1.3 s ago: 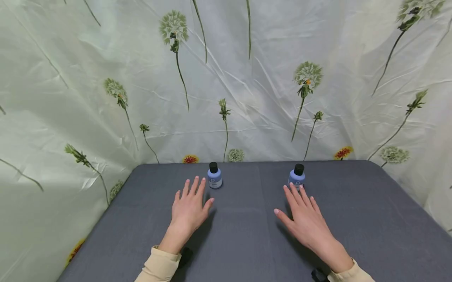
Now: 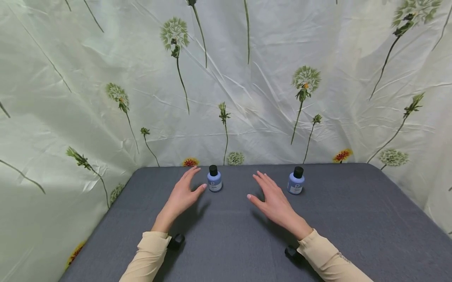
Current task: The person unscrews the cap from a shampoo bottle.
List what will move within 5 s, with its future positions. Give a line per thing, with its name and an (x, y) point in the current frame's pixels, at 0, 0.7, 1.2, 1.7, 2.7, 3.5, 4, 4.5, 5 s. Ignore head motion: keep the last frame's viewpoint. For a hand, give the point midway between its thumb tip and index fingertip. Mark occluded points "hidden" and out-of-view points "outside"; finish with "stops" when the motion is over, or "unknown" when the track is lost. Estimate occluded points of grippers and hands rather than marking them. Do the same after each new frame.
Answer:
small blue shampoo bottle: (215, 182) (215, 182) (215, 182) (215, 182) (215, 182) (215, 182) (217, 183) (222, 185) (229, 187)
black bottle cap: (213, 170) (213, 170) (213, 170) (213, 170) (213, 170) (214, 171) (216, 171) (221, 172) (228, 174)
left hand: (200, 178) (199, 176) (201, 174) (204, 172) (207, 170) (212, 170) (214, 171) (220, 171) (228, 174)
right hand: (248, 187) (239, 183) (232, 183) (226, 181) (214, 180) (212, 181) (213, 181) (218, 182) (225, 185)

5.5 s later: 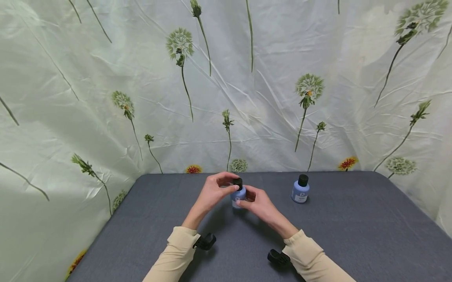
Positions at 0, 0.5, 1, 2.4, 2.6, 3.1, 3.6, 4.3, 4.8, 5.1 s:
small blue shampoo bottle: (239, 197) (245, 199) (253, 204) (260, 217) (260, 217) (261, 216) (261, 216) (266, 216) stops
black bottle cap: (238, 183) (245, 185) (252, 190) (257, 203) (258, 203) (258, 203) (258, 204) (252, 208) stops
left hand: (237, 183) (244, 185) (252, 190) (256, 203) (259, 201) (261, 204) (261, 204) (258, 212) (253, 214) (253, 213)
right hand: (234, 195) (241, 197) (249, 201) (256, 215) (256, 214) (256, 212) (256, 213) (258, 214) (258, 218) (258, 218)

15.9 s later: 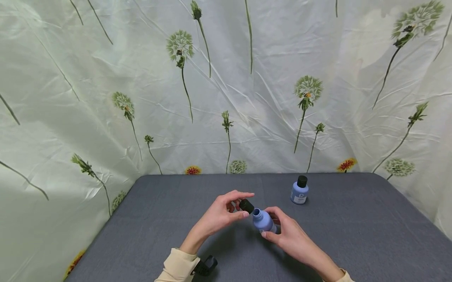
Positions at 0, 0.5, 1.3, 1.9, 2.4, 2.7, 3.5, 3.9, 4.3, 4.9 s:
small blue shampoo bottle: (263, 222) (264, 219) (264, 219) (264, 218) (264, 218) (259, 217) (250, 205) (244, 198) (238, 194) (231, 188)
black bottle cap: (246, 206) (245, 207) (243, 207) (243, 208) (238, 207) (233, 207) (219, 201) (213, 197) (208, 193) (203, 191)
left hand: (250, 206) (248, 210) (242, 212) (244, 205) (242, 211) (236, 210) (219, 203) (214, 199) (209, 195) (203, 194)
right hand: (260, 224) (260, 220) (261, 219) (261, 218) (260, 218) (255, 217) (246, 204) (241, 198) (236, 193) (229, 188)

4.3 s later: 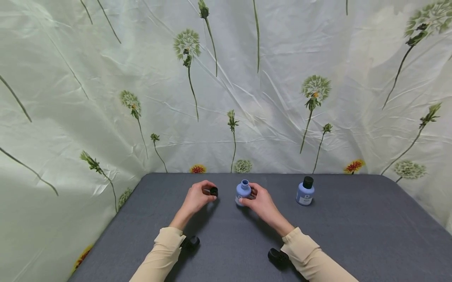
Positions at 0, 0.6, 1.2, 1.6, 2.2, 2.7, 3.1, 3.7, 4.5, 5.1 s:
small blue shampoo bottle: (243, 193) (236, 187) (233, 185) stops
left hand: (214, 194) (208, 193) (206, 191) (206, 191) (199, 194) (208, 198) (219, 200) (240, 200) (257, 194) (268, 192)
right hand: (240, 193) (234, 187) (230, 186) (230, 185) (237, 187) (247, 194) (257, 201) unknown

